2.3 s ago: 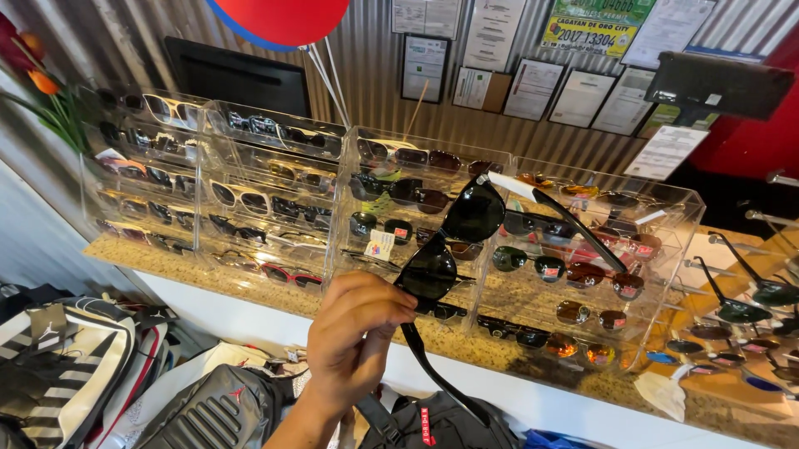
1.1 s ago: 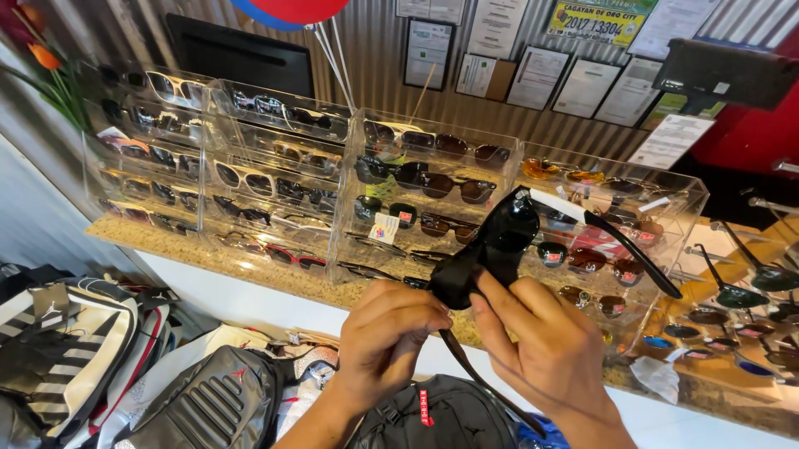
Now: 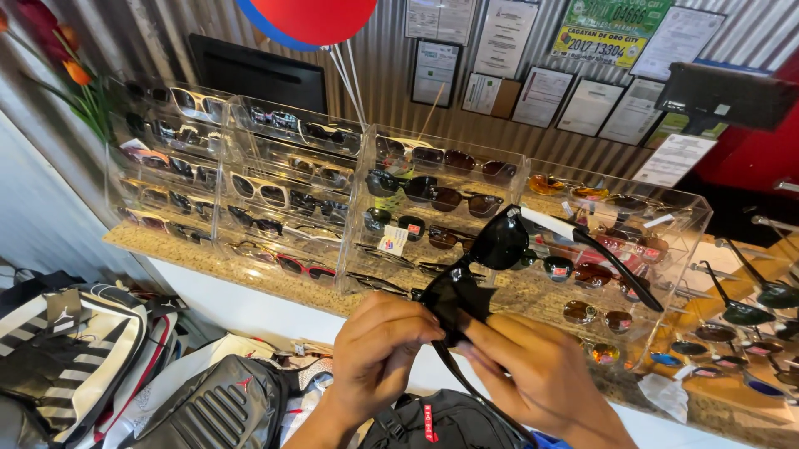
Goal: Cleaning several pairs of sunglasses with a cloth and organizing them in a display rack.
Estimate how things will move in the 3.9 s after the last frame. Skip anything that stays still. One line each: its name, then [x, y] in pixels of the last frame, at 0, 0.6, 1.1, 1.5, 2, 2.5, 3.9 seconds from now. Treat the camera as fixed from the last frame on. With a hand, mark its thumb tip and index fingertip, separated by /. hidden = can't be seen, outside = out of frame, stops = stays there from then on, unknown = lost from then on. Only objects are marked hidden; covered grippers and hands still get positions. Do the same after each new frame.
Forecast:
black sunglasses with white tag: [472, 264] [475, 268] [424, 278] [439, 289] [452, 299] [453, 307] [454, 296]
black cleaning cloth: [454, 299] [452, 301] [442, 305] [434, 307] [424, 310] [428, 310] [420, 327]
left hand: [429, 337]/[436, 336] [430, 345]/[437, 345] [354, 353]/[363, 355] [366, 354]/[373, 358] [383, 372]/[402, 369] [386, 377]/[406, 378] [393, 370]/[412, 372]
right hand: [468, 350]/[463, 325] [483, 327]/[478, 294] unknown

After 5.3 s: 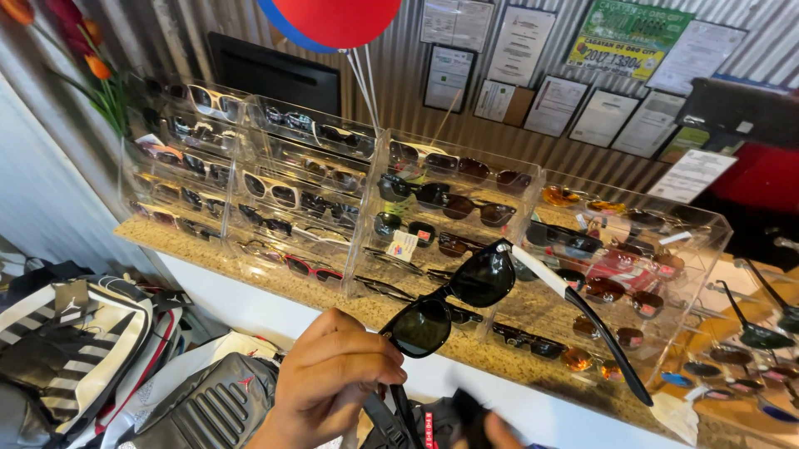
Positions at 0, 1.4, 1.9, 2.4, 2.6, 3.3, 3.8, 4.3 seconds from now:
black sunglasses with white tag: [449, 297] [467, 322] [434, 240] [438, 242] [458, 258] [479, 280] [491, 284] [500, 295]
black cleaning cloth: [469, 414] [494, 311] [516, 368] [530, 406] [594, 341] [558, 300] [565, 315] [541, 343]
left hand: [382, 383]/[399, 379] [403, 398]/[428, 397] [375, 316]/[392, 318] [401, 299]/[418, 296] [437, 292]/[455, 282] [450, 288]/[458, 264] [499, 330]/[491, 257] [499, 331]/[513, 287]
right hand: [531, 406]/[520, 378] [496, 355]/[490, 326] unknown

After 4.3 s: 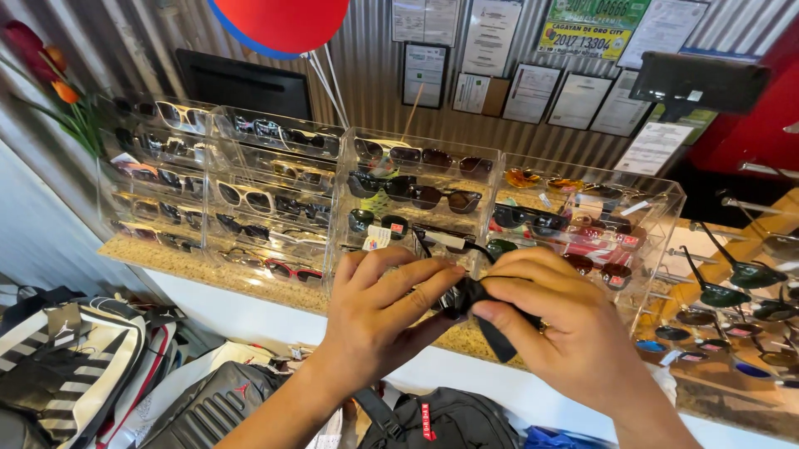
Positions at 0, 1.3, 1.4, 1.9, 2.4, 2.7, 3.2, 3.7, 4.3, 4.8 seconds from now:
black sunglasses with white tag: [449, 277] [419, 260] [414, 260] [435, 275] [441, 292] [419, 292] [423, 286] [422, 281] [424, 279] [403, 265]
black cleaning cloth: [489, 318] [557, 316] [562, 317] [529, 309] [461, 242] [496, 258] [498, 261] [510, 254] [520, 256] [542, 303]
left hand: [453, 312]/[458, 267] [428, 293]/[416, 243] [427, 294]/[413, 243] [443, 314]/[433, 254] [456, 357]/[461, 307] [441, 350]/[441, 311] [445, 348]/[451, 313] [437, 338]/[431, 295] [433, 336]/[435, 294] [408, 307]/[384, 243]
right hand: [481, 315]/[481, 297] [551, 306]/[549, 293] [559, 309]/[556, 295] [549, 288]/[539, 260] [486, 267]/[476, 238] [496, 267]/[496, 246] [491, 259]/[480, 256] [510, 264]/[491, 232] [524, 264]/[506, 232] [527, 281]/[533, 253]

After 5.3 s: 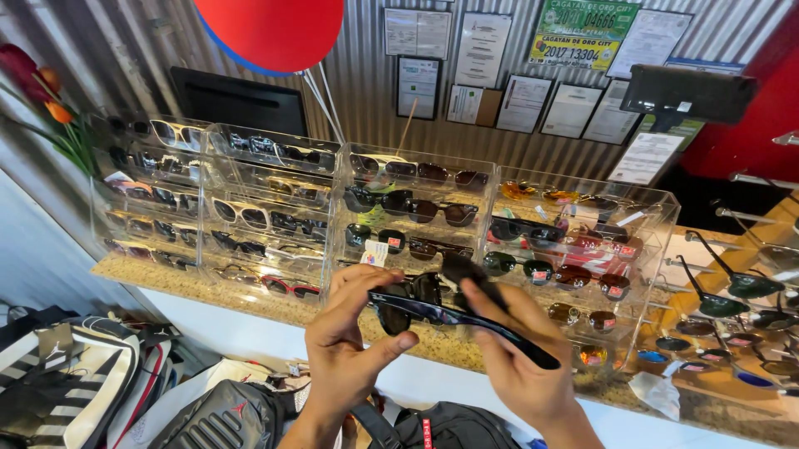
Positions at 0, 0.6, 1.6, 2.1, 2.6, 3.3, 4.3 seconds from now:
black sunglasses with white tag: [409, 303] [393, 302] [415, 318] [447, 309] [497, 336] [540, 353] [509, 344]
black cleaning cloth: [472, 279] [573, 340] [473, 314] [527, 383] [550, 417] [600, 427] [573, 394]
left hand: [420, 343]/[399, 279] [411, 342]/[389, 279] [430, 378]/[411, 305] [468, 350]/[481, 313] [529, 389]/[557, 355] [487, 330]/[500, 305] [498, 378]/[485, 293]
right hand: [470, 328]/[466, 290] [573, 389]/[571, 327] [453, 327]/[449, 305] [523, 356]/[515, 319] [558, 396]/[551, 371] [601, 384]/[593, 367] [569, 343]/[555, 337]

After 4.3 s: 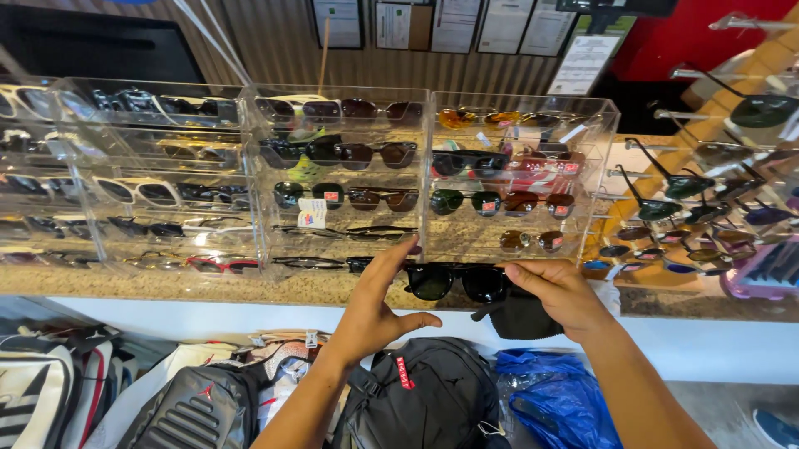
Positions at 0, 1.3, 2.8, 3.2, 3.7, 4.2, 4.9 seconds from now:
black sunglasses with white tag: [457, 281] [331, 273] [242, 315] [171, 332] [195, 328] [146, 332] [130, 338]
black cleaning cloth: [522, 317] hidden [304, 279] [238, 293] [234, 318] [331, 397] [178, 365]
left hand: [446, 323]/[422, 238] [329, 306]/[309, 260] [257, 356]/[221, 301] [186, 378]/[128, 332] [202, 372]/[153, 318] [172, 350]/[107, 329] [162, 395]/[101, 337]

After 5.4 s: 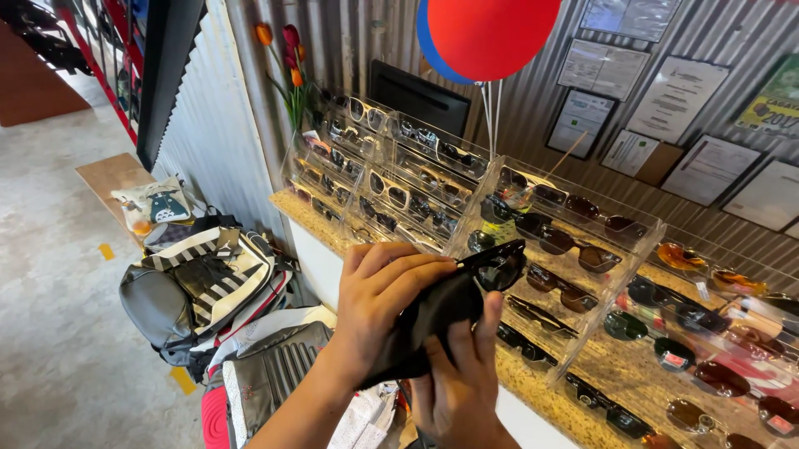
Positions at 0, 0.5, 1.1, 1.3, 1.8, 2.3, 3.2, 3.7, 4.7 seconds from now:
black sunglasses with white tag: [464, 279] [470, 276] [516, 297] [525, 294] [549, 298] [667, 361] [714, 364] [697, 363] [644, 371]
black cleaning cloth: [427, 324] [451, 326] [524, 323] [527, 335] [608, 424] outside outside [726, 443] [677, 441]
left hand: [444, 306]/[451, 263] [447, 301]/[457, 265] [490, 321]/[498, 279] [500, 324]/[508, 278] [524, 334]/[530, 287] [612, 394]/[631, 355] [642, 376]/[683, 320] [607, 355]/[625, 304] [562, 378]/[570, 328]
right hand: [410, 351]/[417, 341] [454, 348]/[452, 312] [529, 337]/[540, 299] [539, 339]/[546, 300] [621, 404]/[628, 392] [735, 429]/[714, 402] [745, 411]/[745, 398] [725, 399]/[731, 391] [683, 401]/[688, 396]

